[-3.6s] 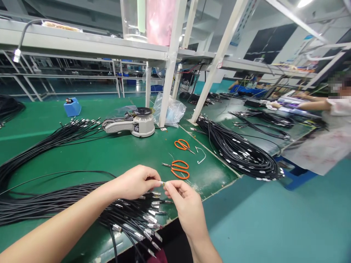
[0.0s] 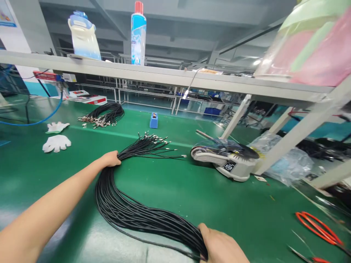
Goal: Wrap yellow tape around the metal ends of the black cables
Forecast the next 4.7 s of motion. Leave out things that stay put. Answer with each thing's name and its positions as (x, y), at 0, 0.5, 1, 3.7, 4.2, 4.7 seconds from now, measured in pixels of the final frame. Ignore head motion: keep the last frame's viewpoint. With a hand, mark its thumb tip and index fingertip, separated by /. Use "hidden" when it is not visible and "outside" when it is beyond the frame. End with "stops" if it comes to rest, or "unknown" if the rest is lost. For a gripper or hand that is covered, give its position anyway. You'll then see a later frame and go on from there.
bundle of black cables: (126, 213) (63, 234) (43, 216) hidden hidden hidden
left hand: (121, 160)/(120, 157) (120, 201)/(123, 168) (134, 168)/(134, 169) unknown
right hand: (213, 255)/(201, 243) (159, 179)/(154, 175) (129, 149)/(131, 151) unknown

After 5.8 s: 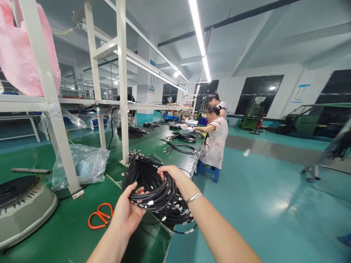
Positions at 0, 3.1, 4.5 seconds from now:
left hand: (138, 186)/(140, 189) outside/(20, 261) unknown
right hand: (158, 166)/(156, 169) (111, 183)/(113, 180) unknown

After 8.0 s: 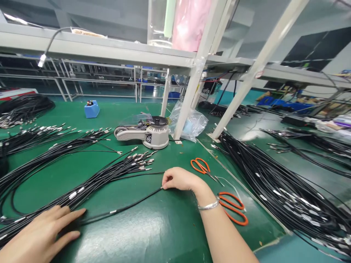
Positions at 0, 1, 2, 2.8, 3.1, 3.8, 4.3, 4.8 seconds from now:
bundle of black cables with white labels: (22, 216) (22, 216) (50, 187) (20, 175) (9, 182) stops
black cable with metal ends and white label: (113, 213) (117, 217) (117, 217) (125, 173) (105, 186) (84, 196) (79, 211) (80, 211)
left hand: (81, 228)/(86, 208) (47, 201)/(52, 196) (82, 139)/(80, 135) (72, 181)/(76, 170) (92, 196)/(97, 183) (121, 200)/(129, 195) (137, 210)/(146, 203) unknown
right hand: (163, 189)/(164, 188) (153, 173)/(153, 176) (155, 172)/(155, 178) (161, 172)/(158, 172) (148, 182)/(146, 182) (148, 199)/(147, 197) (143, 196)/(145, 195) (169, 123)/(169, 124)

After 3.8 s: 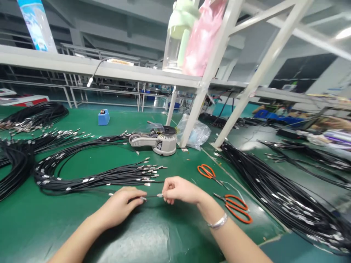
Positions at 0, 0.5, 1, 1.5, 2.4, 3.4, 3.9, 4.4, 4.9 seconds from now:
black cable with metal ends and white label: (110, 194) (107, 207) (107, 208) (107, 208) (102, 214) (100, 214) (101, 214) (100, 213) (96, 219)
piece of yellow tape: hidden hidden (177, 130) (176, 141) (152, 217) (151, 216) (150, 210) (151, 214) (148, 215)
left hand: (143, 198)/(149, 194) (157, 208)/(164, 203) unknown
right hand: (166, 198)/(165, 197) (163, 195)/(165, 194) (177, 133)/(177, 134) (178, 142)/(176, 144) (153, 227)/(149, 215) (153, 224)/(148, 211) (156, 229)/(151, 212) (150, 216)/(149, 220) (149, 218)/(146, 222)

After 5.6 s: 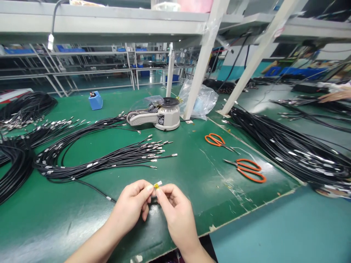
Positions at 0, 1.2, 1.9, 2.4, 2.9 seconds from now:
black cable with metal ends and white label: (108, 198) (107, 198) (105, 199) (106, 194) (107, 184)
piece of yellow tape: (156, 186) (156, 186) (154, 194) (162, 193) (167, 199)
left hand: (158, 184)/(153, 196) (156, 183)/(154, 197) (154, 195)/(146, 208) (159, 193)/(159, 203) (158, 199)/(167, 196)
right hand: (157, 189)/(155, 194) (156, 190)/(155, 198) (154, 194)/(155, 199) (168, 193)/(164, 189) (173, 202)/(170, 202)

